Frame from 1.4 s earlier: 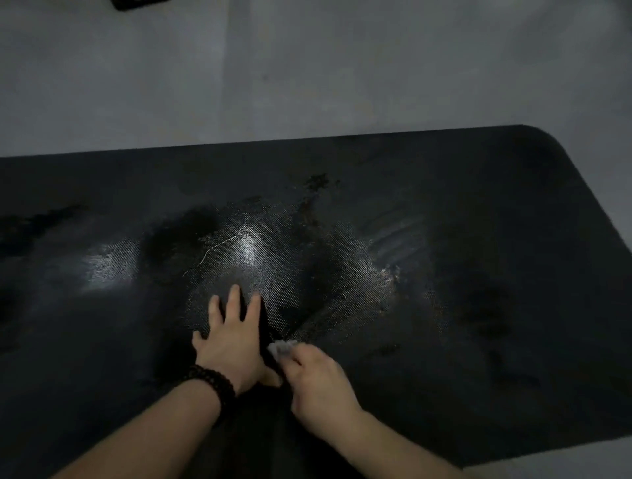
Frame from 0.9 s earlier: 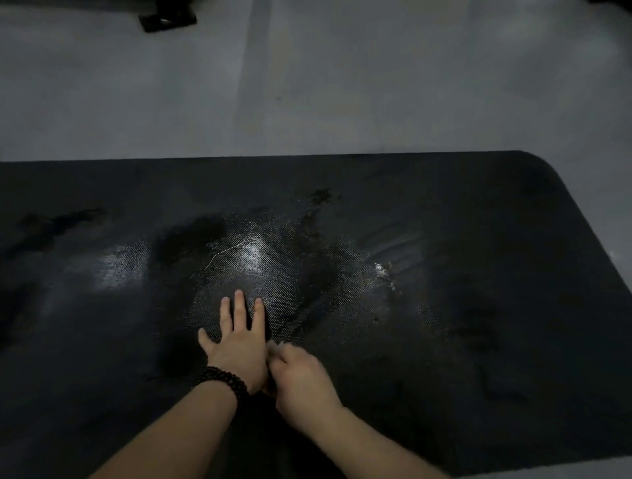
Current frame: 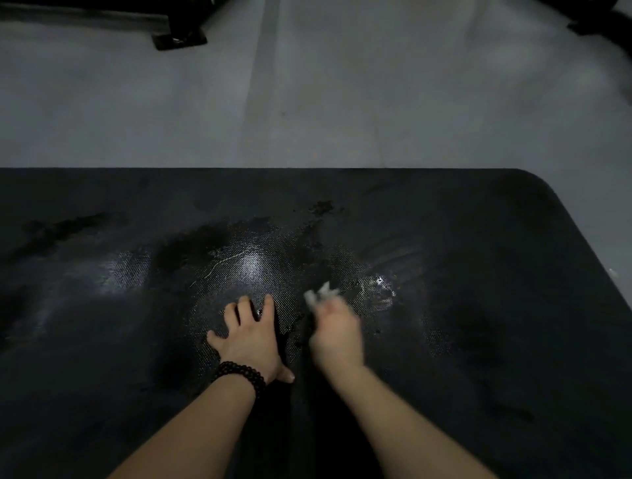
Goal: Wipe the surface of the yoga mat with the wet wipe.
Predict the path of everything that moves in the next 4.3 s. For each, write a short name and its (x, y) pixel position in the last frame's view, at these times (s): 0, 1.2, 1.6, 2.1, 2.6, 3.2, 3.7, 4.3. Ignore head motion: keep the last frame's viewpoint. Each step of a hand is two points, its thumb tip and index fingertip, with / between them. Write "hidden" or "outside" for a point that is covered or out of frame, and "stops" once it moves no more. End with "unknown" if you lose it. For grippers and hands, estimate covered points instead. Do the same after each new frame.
crumpled white wet wipe: (321, 295) (301, 297) (428, 261) (362, 280) (393, 249) (397, 236) (401, 235) (396, 222)
left hand: (291, 373)/(266, 290) (291, 362)/(269, 293) (305, 356)/(273, 292) (307, 357)/(270, 293) (306, 330)/(269, 252) (304, 331)/(270, 253) (300, 335)/(271, 252) (305, 288)/(270, 239)
right hand: (324, 327)/(313, 303) (308, 329)/(297, 300) (436, 273)/(433, 271) (385, 295)/(374, 282) (408, 262)/(405, 264) (408, 248)/(401, 244) (410, 245)/(408, 245) (407, 229)/(404, 228)

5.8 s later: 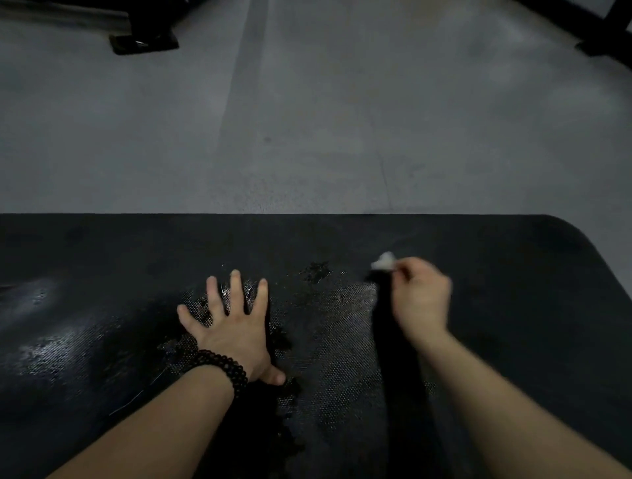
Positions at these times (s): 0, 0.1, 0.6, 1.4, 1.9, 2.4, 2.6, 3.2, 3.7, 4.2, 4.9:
crumpled white wet wipe: (385, 262) (408, 254) (388, 237) (268, 273) (280, 257) (257, 244) (319, 203) (241, 234) (248, 252) (228, 287) (273, 234)
left hand: (286, 378)/(259, 274) (284, 380)/(258, 274) (296, 345)/(261, 280) (296, 345)/(250, 267) (298, 350)/(251, 269) (295, 350)/(249, 268) (295, 349)/(250, 266) (290, 351)/(245, 270) (293, 346)/(250, 267) (205, 338)/(164, 261) (190, 348)/(166, 260)
right hand: (399, 270)/(394, 272) (421, 262)/(412, 258) (403, 242)/(399, 241) (276, 287)/(269, 289) (292, 267)/(284, 266) (273, 248)/(265, 246) (335, 209)/(324, 206) (248, 244)/(240, 241) (255, 257)/(252, 255) (233, 304)/(226, 301) (276, 242)/(277, 248)

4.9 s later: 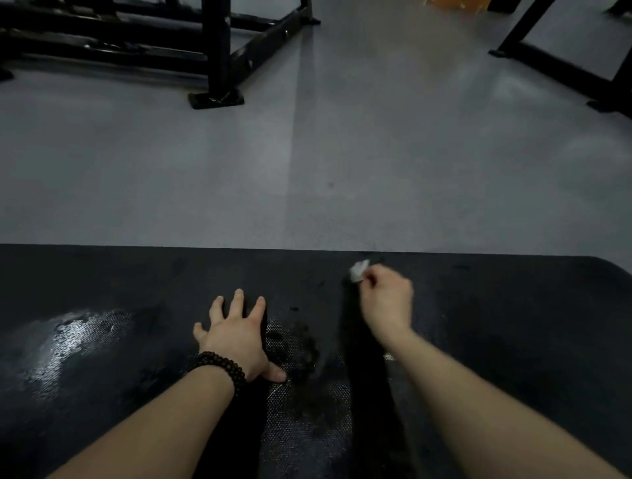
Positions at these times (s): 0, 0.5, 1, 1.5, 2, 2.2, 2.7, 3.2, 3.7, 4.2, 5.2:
crumpled white wet wipe: (359, 271) (315, 283) (273, 284) (278, 266) (309, 263) (325, 268) (358, 280) (371, 299) (333, 316) (345, 320) (322, 359)
left hand: (289, 376)/(260, 292) (288, 360)/(262, 290) (285, 359)/(262, 282) (284, 360)/(262, 283) (284, 361)/(261, 284) (284, 361)/(262, 284) (284, 363)/(260, 286) (285, 359)/(266, 304) (271, 407)/(265, 309) (274, 404)/(262, 311) (267, 435)/(257, 319)
right hand: (363, 278)/(362, 284) (326, 289)/(319, 294) (280, 293)/(276, 296) (283, 272)/(280, 275) (314, 272)/(308, 271) (339, 275)/(335, 278) (364, 290)/(361, 294) (381, 312)/(379, 316) (344, 332)/(342, 335) (354, 331)/(353, 333) (334, 375)/(334, 376)

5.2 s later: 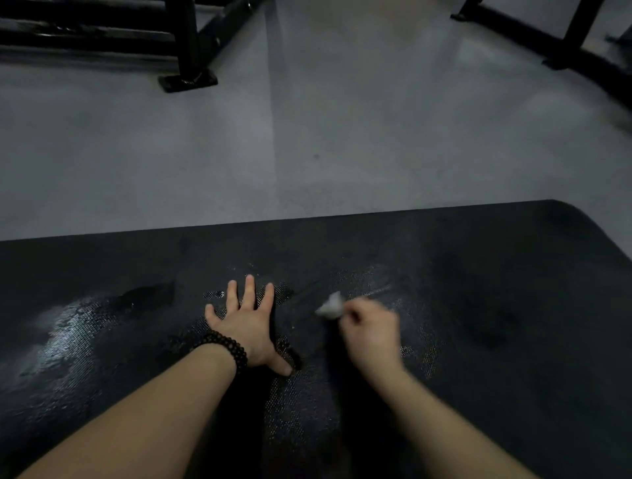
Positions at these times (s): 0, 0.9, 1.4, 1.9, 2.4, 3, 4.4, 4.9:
crumpled white wet wipe: (332, 306) (282, 315) (307, 329) (362, 330) (377, 355) (409, 344) (381, 338) (465, 346)
left hand: (292, 373)/(267, 281) (279, 374)/(266, 284) (286, 348)/(269, 281) (298, 388)/(273, 326) (305, 412)/(274, 324) (303, 406)/(273, 329) (289, 439)/(262, 333) (266, 457)/(255, 343)
right hand: (344, 317)/(344, 318) (284, 332)/(278, 325) (312, 350)/(308, 346) (363, 344)/(358, 339) (385, 380)/(380, 374) (418, 352)/(419, 358) (387, 367)/(376, 344) (478, 353)/(471, 346)

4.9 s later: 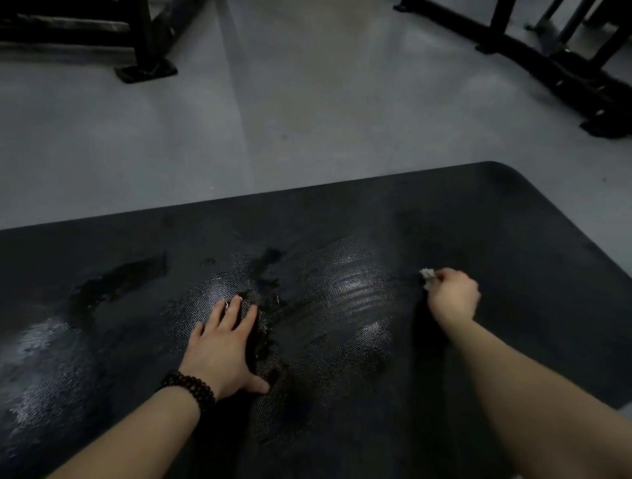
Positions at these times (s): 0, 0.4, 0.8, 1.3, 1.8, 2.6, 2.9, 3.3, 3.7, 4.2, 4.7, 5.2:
crumpled white wet wipe: (429, 278) (290, 313) (415, 263) (383, 272) (363, 273) (313, 263) (311, 259) (255, 284) (330, 237) (322, 230) (244, 264) (212, 283)
left hand: (274, 383)/(251, 294) (271, 380)/(244, 291) (271, 380)/(244, 290) (272, 382)/(244, 295) (267, 378)/(237, 288) (247, 359)/(222, 281) (246, 360)/(213, 276) (233, 361)/(214, 275) (232, 359)/(208, 269) (220, 336)/(196, 263) stops
right hand: (439, 280)/(433, 277) (306, 322)/(299, 319) (418, 271)/(413, 270) (391, 279)/(386, 282) (374, 284)/(371, 285) (322, 278)/(311, 272) (324, 268)/(319, 266) (265, 296)/(251, 293) (338, 245)/(332, 244) (330, 233)/(330, 236) (260, 271)/(252, 270) (227, 288)/(217, 286)

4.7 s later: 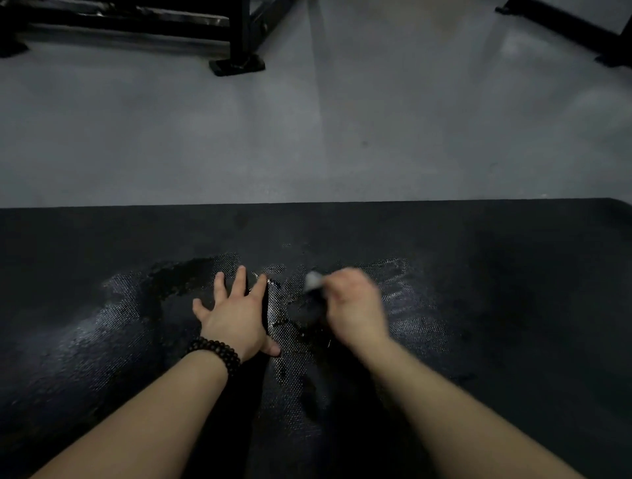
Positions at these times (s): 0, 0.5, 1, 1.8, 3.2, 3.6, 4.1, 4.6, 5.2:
crumpled white wet wipe: (314, 281) (280, 298) (280, 290) (343, 210) (263, 221) (232, 266) (249, 302) (246, 321) (287, 316)
left hand: (279, 353)/(262, 271) (280, 354)/(262, 271) (281, 356)/(251, 266) (267, 357)/(249, 264) (247, 300)/(207, 234) (240, 295)/(212, 239) (241, 298)/(220, 266) (246, 389)/(219, 293) (244, 383)/(203, 299)
right hand: (331, 293)/(322, 290) (294, 306)/(284, 301) (287, 299)/(278, 301) (351, 218)/(344, 214) (269, 218)/(269, 228) (244, 270)/(239, 271) (258, 312)/(249, 311) (261, 329)/(249, 326) (303, 336)/(298, 332)

